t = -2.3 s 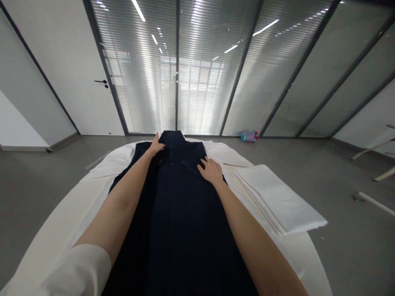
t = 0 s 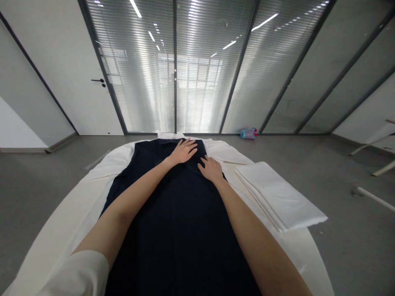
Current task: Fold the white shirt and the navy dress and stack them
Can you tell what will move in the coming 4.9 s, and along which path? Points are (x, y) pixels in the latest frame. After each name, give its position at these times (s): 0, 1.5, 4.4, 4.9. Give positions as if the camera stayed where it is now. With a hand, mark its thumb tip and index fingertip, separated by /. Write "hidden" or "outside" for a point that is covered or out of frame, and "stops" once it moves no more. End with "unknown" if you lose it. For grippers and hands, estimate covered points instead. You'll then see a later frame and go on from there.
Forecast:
navy dress: (177, 215) (173, 221) (163, 216) (160, 215)
left hand: (195, 150)/(197, 145) (264, 289)/(264, 286) outside outside
right hand: (199, 164)/(200, 159) (208, 163)/(215, 167) (180, 140)/(184, 138) (170, 142)/(176, 142)

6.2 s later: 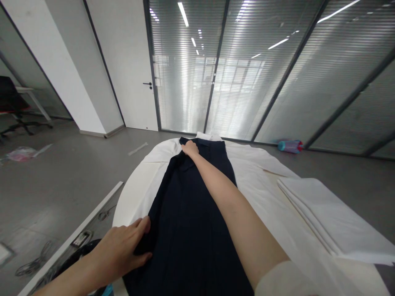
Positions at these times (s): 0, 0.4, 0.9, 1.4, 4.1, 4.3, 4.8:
navy dress: (194, 214) (201, 219) (211, 218) (211, 212) (219, 207) (221, 210) (220, 212)
left hand: (144, 249)/(147, 234) (147, 248)/(147, 237) (200, 293)/(214, 285) outside/(231, 284) (214, 150)/(213, 150) (218, 159)/(213, 165) (226, 170)/(216, 172)
right hand: (182, 146)/(185, 147) (196, 151)/(197, 155) (203, 152)/(207, 154) (205, 147)/(208, 146) outside outside outside

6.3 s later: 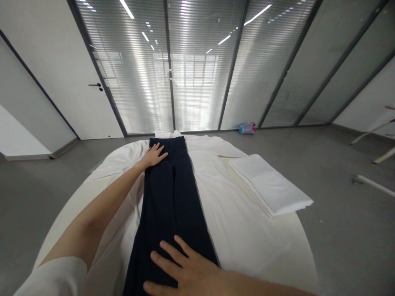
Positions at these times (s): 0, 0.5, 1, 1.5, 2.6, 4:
navy dress: (170, 207) (170, 207) (170, 207) (170, 207) (170, 243) (168, 186)
left hand: (167, 154)/(163, 146) (186, 163)/(183, 153) (175, 153)/(171, 146) (179, 161)/(178, 151) outside (146, 187)/(148, 187)
right hand: outside/(146, 287) outside/(145, 288) outside/(145, 288) outside/(144, 288) outside (193, 189)/(196, 193)

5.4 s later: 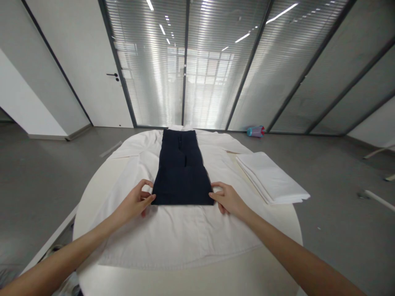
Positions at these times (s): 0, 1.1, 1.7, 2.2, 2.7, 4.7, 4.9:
left hand: (160, 195)/(152, 190) (166, 172)/(167, 162) (181, 191)/(182, 175) (180, 191)/(178, 172) (171, 139)/(168, 135) (169, 156)/(169, 152) (170, 150)/(168, 149)
right hand: (208, 193)/(209, 188) (200, 169)/(201, 161) (184, 186)/(187, 170) unknown

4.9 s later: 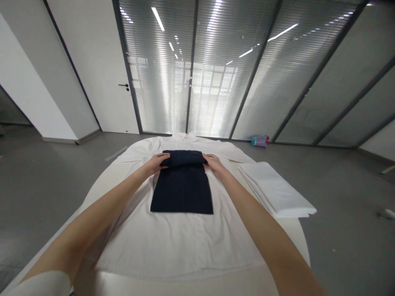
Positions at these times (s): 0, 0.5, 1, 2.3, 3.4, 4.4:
navy dress: (183, 179) (183, 180) (182, 180) (182, 181) (182, 180) (183, 161)
left hand: (172, 157)/(171, 156) (171, 161)/(169, 156) (172, 162)/(169, 155) (172, 182)/(180, 177) (156, 207)/(161, 202) (165, 143)/(163, 146)
right hand: (201, 155)/(203, 157) (200, 167)/(201, 160) (201, 163)/(202, 159) (200, 174)/(193, 170) (209, 208)/(206, 206) (201, 163)/(201, 166)

